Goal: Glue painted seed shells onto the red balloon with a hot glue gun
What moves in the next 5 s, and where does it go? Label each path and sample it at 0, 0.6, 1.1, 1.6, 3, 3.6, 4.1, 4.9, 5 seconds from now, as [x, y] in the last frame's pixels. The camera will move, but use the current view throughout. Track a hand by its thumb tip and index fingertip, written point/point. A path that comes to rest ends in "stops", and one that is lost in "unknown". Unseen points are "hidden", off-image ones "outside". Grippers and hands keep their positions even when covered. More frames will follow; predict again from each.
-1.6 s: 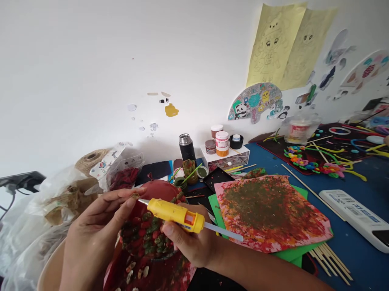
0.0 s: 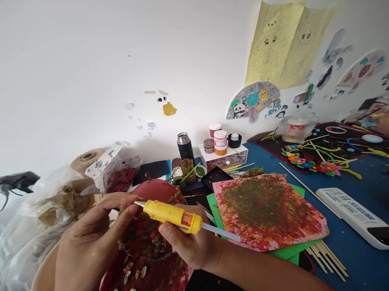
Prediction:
yellow hot glue gun: [172, 216] [171, 216] [172, 215] [172, 214] [171, 215] [170, 218] [172, 220] [169, 224] [169, 224]
painted seed shell: [136, 202] [135, 202] [134, 203] [133, 202] [129, 202] [118, 211] [110, 218] [122, 219] [122, 219]
left hand: [137, 204]/[131, 200] [136, 204]/[131, 201] [137, 203]/[130, 201] [132, 205]/[125, 202] [128, 203]/[122, 201] unknown
right hand: [158, 227]/[167, 238] [158, 229]/[157, 234] [156, 228]/[165, 240] [157, 226]/[165, 237] [159, 228]/[158, 236] [158, 230]/[167, 242] [155, 234]/[163, 244] [152, 238]/[163, 245] [152, 238]/[164, 246]

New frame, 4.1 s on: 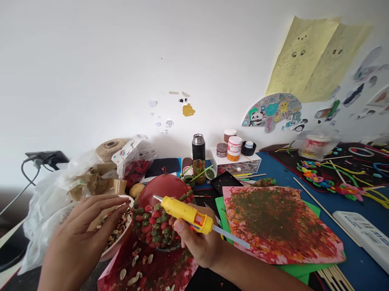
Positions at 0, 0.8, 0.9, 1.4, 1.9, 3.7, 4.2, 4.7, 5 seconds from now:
yellow hot glue gun: [186, 213] [184, 217] [184, 217] [183, 219] [187, 225] [173, 258] [179, 239] [186, 212] [184, 211]
painted seed shell: [128, 202] [139, 205] [139, 205] [137, 206] hidden hidden hidden hidden hidden
green painted seed shell: hidden hidden hidden hidden hidden hidden [137, 264] [149, 247] [157, 236]
left hand: [124, 208]/[126, 204] [134, 208]/[139, 205] [134, 210]/[140, 205] [134, 208]/[135, 205] [132, 251]/[135, 241] [133, 267]/[137, 259] [124, 275]/[132, 264] [166, 230]/[169, 228] [165, 229]/[167, 229]
right hand: [174, 222]/[174, 235] [171, 225]/[175, 236] [170, 225]/[175, 237] [168, 230]/[176, 241] [170, 235]/[173, 246] [149, 278]/[161, 257] [154, 255]/[167, 253] [163, 232]/[165, 228] [165, 234]/[161, 224]

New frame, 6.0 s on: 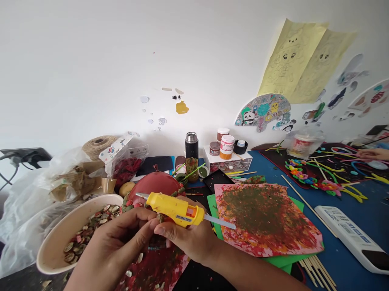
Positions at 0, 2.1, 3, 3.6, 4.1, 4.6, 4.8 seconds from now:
green painted seed shell: [159, 218] hidden [156, 223] [157, 226] [134, 219] [129, 199] [131, 201]
left hand: [157, 219]/[160, 227] [133, 243]/[135, 223] [155, 227]/[153, 225] [155, 230]/[152, 226] [132, 225]/[125, 217] [130, 199]/[120, 195] [129, 203]/[122, 199]
right hand: [145, 234]/[155, 218] [156, 217]/[151, 225] [156, 218]/[153, 231] [156, 218]/[154, 233] [161, 221]/[157, 235] [163, 224]/[163, 236] [163, 223]/[164, 235]

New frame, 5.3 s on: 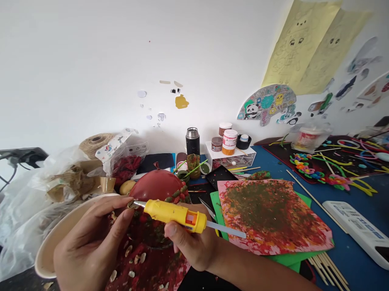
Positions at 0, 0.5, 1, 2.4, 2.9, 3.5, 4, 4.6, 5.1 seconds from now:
yellow hot glue gun: [175, 215] [175, 215] [174, 216] [175, 215] [174, 216] [173, 217] [169, 225] [179, 217] [177, 215]
green painted seed shell: [132, 205] [134, 206] [133, 206] [130, 206] [128, 206] [126, 205] [96, 210] [114, 199] [128, 200]
left hand: [130, 208]/[123, 202] [132, 208]/[125, 201] [132, 209]/[126, 203] [128, 208]/[123, 204] [124, 208]/[120, 206] [122, 206]/[118, 204] [81, 215]/[79, 209] [108, 206]/[109, 201] [124, 204]/[132, 198]
right hand: [163, 227]/[169, 239] [162, 226]/[165, 241] [161, 228]/[159, 241] [162, 225]/[171, 240] [161, 229]/[162, 244] [162, 230]/[155, 243] [153, 241]/[168, 248] [164, 227]/[169, 243] [164, 224]/[166, 237]

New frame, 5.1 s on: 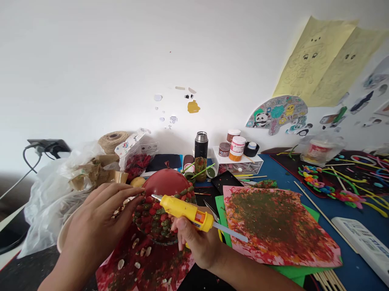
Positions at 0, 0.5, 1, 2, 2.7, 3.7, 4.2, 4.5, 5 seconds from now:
yellow hot glue gun: [186, 213] [185, 212] [184, 214] [182, 218] [181, 230] [183, 218] [181, 216] [185, 212] [186, 209]
left hand: [139, 197]/[144, 193] [137, 199]/[148, 192] [140, 196]/[146, 191] [117, 204]/[116, 201] [135, 262]/[139, 260] unknown
right hand: [175, 218]/[174, 233] [175, 217]/[172, 232] [173, 222]/[172, 234] [170, 228]/[170, 241] [157, 247]/[163, 250] [169, 231]/[172, 246] [152, 241]/[167, 243] [161, 225]/[169, 238] [163, 224]/[158, 220]

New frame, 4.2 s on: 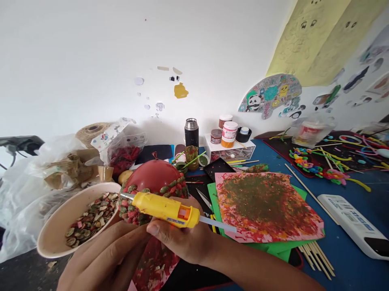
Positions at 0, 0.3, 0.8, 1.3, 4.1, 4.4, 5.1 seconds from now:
yellow hot glue gun: [166, 209] [171, 204] [172, 201] [173, 203] [155, 205] [166, 203] [173, 199]
painted seed shell: hidden hidden [155, 217] [153, 217] hidden hidden [136, 178]
right hand: [129, 241]/[153, 237] [141, 222]/[156, 231] [144, 220]/[142, 214] [153, 226]/[150, 223] [121, 230]/[149, 218] [131, 227]/[159, 223] [154, 208]/[159, 216]

